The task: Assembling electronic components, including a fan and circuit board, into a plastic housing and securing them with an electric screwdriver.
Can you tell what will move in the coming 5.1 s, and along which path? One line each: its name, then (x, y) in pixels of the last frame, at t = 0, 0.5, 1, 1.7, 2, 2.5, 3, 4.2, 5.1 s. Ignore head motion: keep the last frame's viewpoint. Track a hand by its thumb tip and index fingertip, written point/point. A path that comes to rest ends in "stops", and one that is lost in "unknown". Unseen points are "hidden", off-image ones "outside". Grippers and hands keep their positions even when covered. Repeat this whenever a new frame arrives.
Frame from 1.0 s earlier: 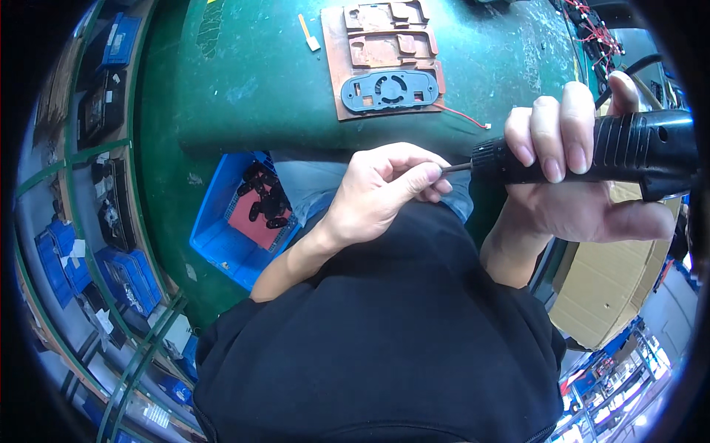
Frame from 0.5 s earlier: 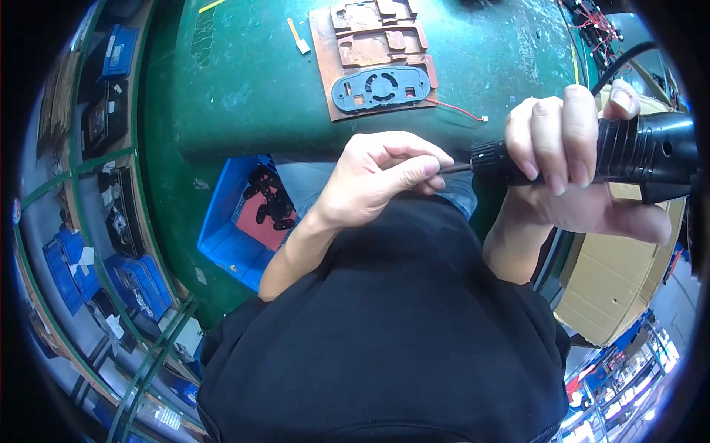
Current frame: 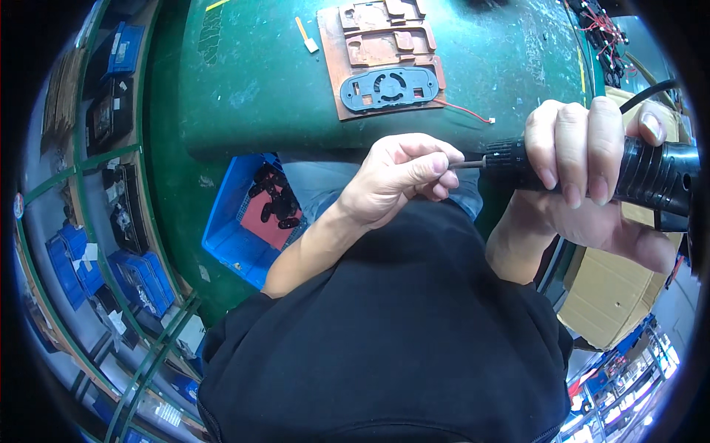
black electric screwdriver: (605, 169) (599, 154) (563, 75) (527, 41) (523, 42) (501, 37) (486, 49) (556, 28) (593, 153)
small screw: hidden (435, 157) (421, 111) (402, 63) (400, 64) hidden hidden hidden hidden
left hand: (440, 158)/(458, 156) (422, 143)/(448, 143) (391, 103)/(391, 83) (409, 116)/(396, 88) (412, 117)/(397, 91) (416, 117)/(397, 92) (420, 117)/(400, 92) (422, 118)/(408, 90) outside
right hand: (650, 295)/(662, 140) (647, 280)/(645, 107) (635, 210)/(554, 34) (641, 173)/outside (636, 171)/outside (616, 168)/outside (589, 196)/(463, 1) (643, 163)/outside (565, 187)/(566, 129)

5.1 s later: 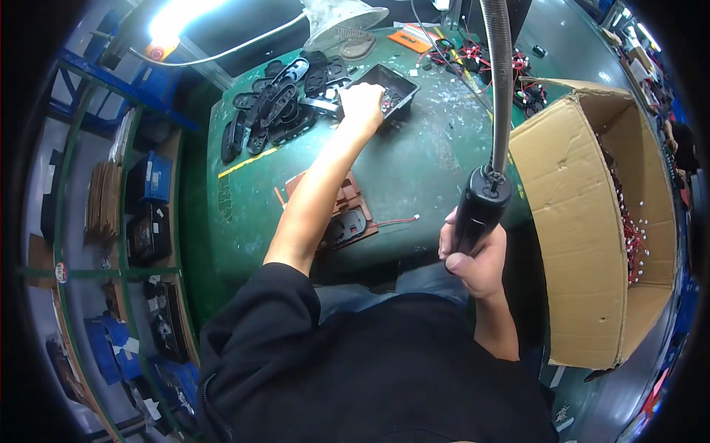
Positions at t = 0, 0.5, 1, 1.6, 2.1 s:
black electric screwdriver: (475, 217) (469, 207) (394, 235) (380, 240) (382, 251)
left hand: (375, 103)/(377, 99) (345, 177)/(352, 173) (355, 283)/(362, 273) (355, 282)/(368, 281) (354, 279)/(367, 280)
right hand: (446, 259)/(451, 211) (449, 252)/(443, 201) (468, 273)/(376, 211) (456, 276)/(362, 208) (456, 299)/(362, 225)

